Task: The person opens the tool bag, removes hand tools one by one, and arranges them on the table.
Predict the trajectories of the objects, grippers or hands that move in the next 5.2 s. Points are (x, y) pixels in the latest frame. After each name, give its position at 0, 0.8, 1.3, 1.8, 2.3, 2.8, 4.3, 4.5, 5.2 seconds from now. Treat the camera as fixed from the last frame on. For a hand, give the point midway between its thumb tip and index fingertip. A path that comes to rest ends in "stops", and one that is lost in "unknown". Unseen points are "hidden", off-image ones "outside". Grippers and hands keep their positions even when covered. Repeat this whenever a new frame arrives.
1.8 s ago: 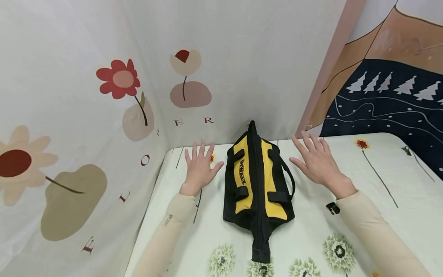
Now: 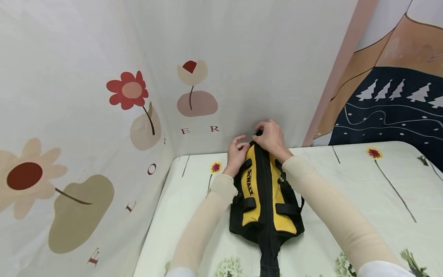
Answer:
left hand: (241, 139) (242, 140) (242, 139) (241, 139) (240, 138) (240, 137) (248, 141) (254, 146) (244, 171)
right hand: (249, 134) (250, 134) (253, 136) (252, 148) (256, 166) (260, 194) (274, 194) (270, 190) (283, 194)

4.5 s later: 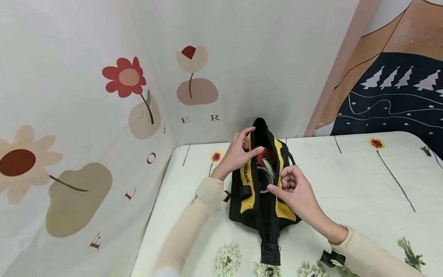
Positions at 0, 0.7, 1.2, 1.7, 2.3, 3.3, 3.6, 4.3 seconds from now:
left hand: (253, 138) (243, 163) (223, 166) (233, 168) (234, 169) unknown
right hand: (270, 183) (283, 187) (304, 187) (296, 181) (276, 155) (255, 169) (255, 174) (253, 178)

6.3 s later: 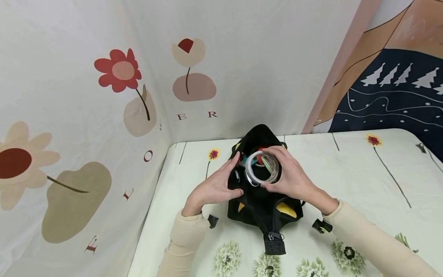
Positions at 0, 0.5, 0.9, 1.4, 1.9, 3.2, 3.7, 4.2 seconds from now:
white tape roll: (262, 168) (280, 154) (294, 147) (308, 147) (316, 151) (305, 162) stops
right hand: (256, 168) (277, 154) (291, 148) (303, 147) (311, 151) (300, 161) (300, 162) (304, 155)

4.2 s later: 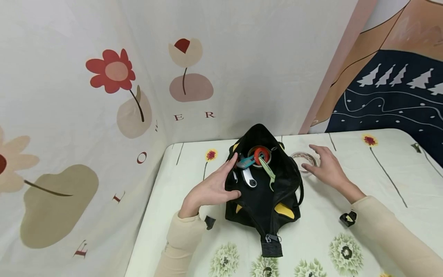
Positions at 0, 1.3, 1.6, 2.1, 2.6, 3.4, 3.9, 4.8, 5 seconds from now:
right hand: (301, 156) (284, 144) (272, 146) (253, 152) (248, 157) (251, 163) (254, 164) stops

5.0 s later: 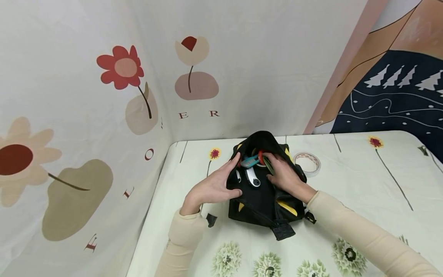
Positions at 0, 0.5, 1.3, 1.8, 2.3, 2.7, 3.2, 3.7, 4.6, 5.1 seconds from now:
light green scissors: (269, 166) (269, 166) (265, 170) (265, 171) (265, 168) (266, 166) (267, 161) (282, 157) (322, 154) (331, 159)
right hand: (260, 164) (260, 164) (257, 165) (253, 166) (253, 160) (255, 157) (256, 153) (273, 145) (316, 141) (323, 146)

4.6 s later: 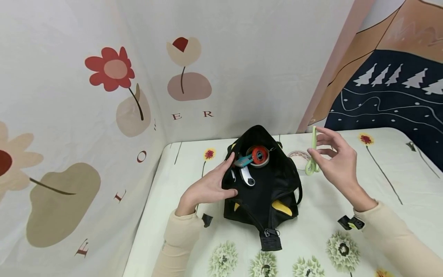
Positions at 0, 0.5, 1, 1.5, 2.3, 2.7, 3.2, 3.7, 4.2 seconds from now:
light green scissors: (313, 152) (322, 157) (322, 165) (320, 170) stops
right hand: (308, 140) (315, 144) (315, 153) (311, 158) (311, 161) (311, 161) (315, 151) (307, 141) (287, 145)

